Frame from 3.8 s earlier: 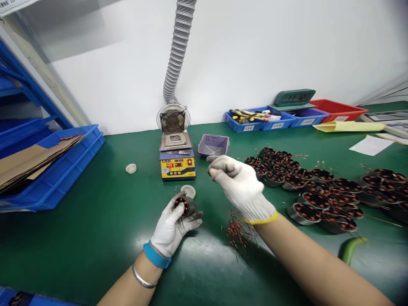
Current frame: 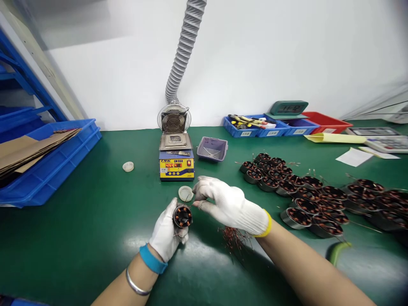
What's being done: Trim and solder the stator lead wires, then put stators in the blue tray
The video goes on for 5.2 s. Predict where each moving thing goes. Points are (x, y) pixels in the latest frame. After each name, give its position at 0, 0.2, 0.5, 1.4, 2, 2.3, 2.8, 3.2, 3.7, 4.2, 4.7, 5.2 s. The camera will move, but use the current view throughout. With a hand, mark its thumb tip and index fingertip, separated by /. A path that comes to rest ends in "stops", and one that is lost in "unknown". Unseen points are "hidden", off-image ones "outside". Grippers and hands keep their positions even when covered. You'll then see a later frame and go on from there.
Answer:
metal stator with copper windings: (182, 217) (181, 217) (185, 221) (191, 227) (185, 225) (181, 220) (172, 213) (186, 201) (182, 217) (185, 200) (196, 189) (199, 191)
left hand: (177, 196)/(183, 211) (176, 196)/(183, 212) (181, 199)/(186, 214) (182, 201)/(196, 216) (180, 203)/(190, 225) (173, 201)/(187, 219) (164, 198)/(176, 210) (161, 193)/(170, 200) (164, 188)/(157, 206) (164, 190)/(170, 207) (166, 192)/(164, 205) (159, 188)/(161, 197)
right hand: (198, 200)/(201, 203) (211, 184)/(216, 189) (194, 203)/(192, 204) (199, 212)/(197, 216) (196, 200)/(197, 199) (192, 196)/(193, 199) (178, 230)/(171, 201) (187, 213)/(185, 191) (191, 228)/(180, 206) (189, 211)/(187, 192) (195, 198)/(193, 182) (198, 199)/(194, 188)

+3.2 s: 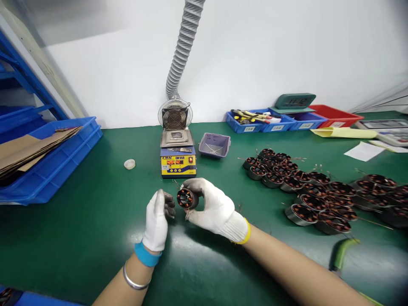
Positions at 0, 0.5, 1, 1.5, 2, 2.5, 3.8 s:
metal stator with copper windings: (187, 198) (184, 214) (187, 197) (198, 186) (201, 188) (198, 184) (175, 119)
left hand: (163, 190)/(172, 197) (165, 185)/(158, 203) (165, 187)/(172, 204) (167, 189)/(166, 202) (160, 185)/(163, 194) (164, 186)/(165, 193) (181, 191)/(181, 190)
right hand: (189, 210)/(187, 188) (193, 225)/(182, 203) (191, 207)/(189, 188) (197, 195)/(195, 178) (200, 196)/(196, 185) (199, 187)/(193, 180) (172, 117)/(180, 118)

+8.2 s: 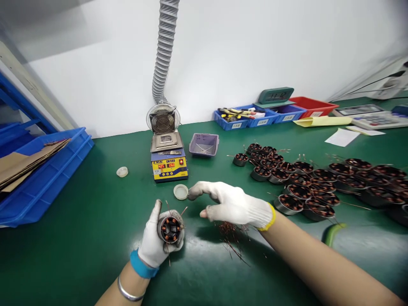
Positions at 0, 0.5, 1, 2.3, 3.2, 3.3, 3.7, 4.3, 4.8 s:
metal stator with copper windings: (170, 229) (184, 235) (182, 224) (166, 207) (185, 233) (187, 229) (184, 227) (164, 212) (171, 222)
left hand: (162, 199)/(178, 224) (180, 209)/(193, 234) (175, 202)/(188, 220) (162, 200)/(167, 202) unknown
right hand: (201, 214)/(191, 202) (198, 215)/(196, 218) (188, 211)/(190, 217) (186, 195)/(182, 192) (188, 230)/(194, 227) (190, 227)/(194, 226) (190, 220)/(193, 223) (192, 211)/(183, 198) (183, 206)/(183, 211)

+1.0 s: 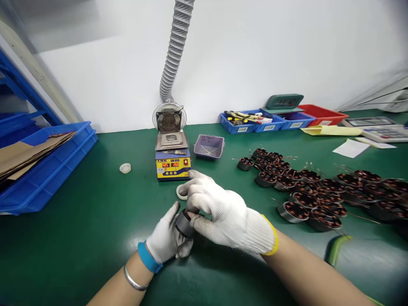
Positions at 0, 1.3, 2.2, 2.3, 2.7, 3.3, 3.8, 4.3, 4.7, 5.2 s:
metal stator with copper windings: (186, 224) (170, 206) (189, 233) (191, 229) (187, 227) (167, 211) (174, 221) (184, 226) (190, 226) (179, 209)
left hand: (178, 201)/(191, 220) (165, 198)/(170, 201) unknown
right hand: (193, 211)/(195, 217) (190, 195)/(186, 192) (193, 230)/(199, 228) (194, 227)/(198, 226) (194, 220)/(197, 223) (195, 212)/(187, 198) (187, 206)/(187, 211) (189, 218)/(191, 223) (191, 215)/(192, 219) (194, 215)/(183, 191)

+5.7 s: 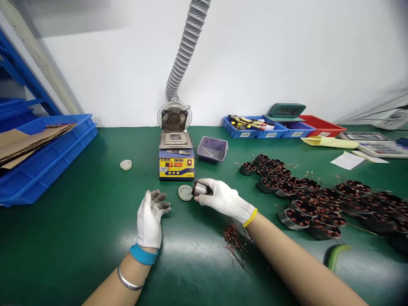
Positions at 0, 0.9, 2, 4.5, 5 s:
metal stator with copper windings: (201, 190) (194, 186) (175, 117) hidden hidden
metal stator with copper windings: (247, 168) (247, 168) hidden (205, 190) (189, 225)
left hand: (150, 188)/(157, 192) (156, 189)/(161, 193) (165, 187)/(167, 190) unknown
right hand: (198, 198)/(196, 185) (196, 189)/(190, 183) (172, 122)/(180, 118) (210, 195)/(203, 178) (200, 204)/(195, 202)

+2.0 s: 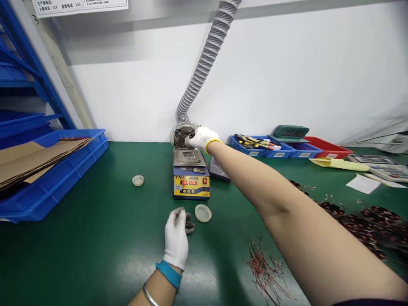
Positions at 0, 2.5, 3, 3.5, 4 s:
metal stator with copper windings: hidden (229, 213) (216, 255) (222, 250) (227, 256)
right hand: (188, 141)/(194, 137) (235, 219)/(224, 199) (228, 231)/(222, 228) (236, 236)/(239, 242) (240, 238)/(241, 246)

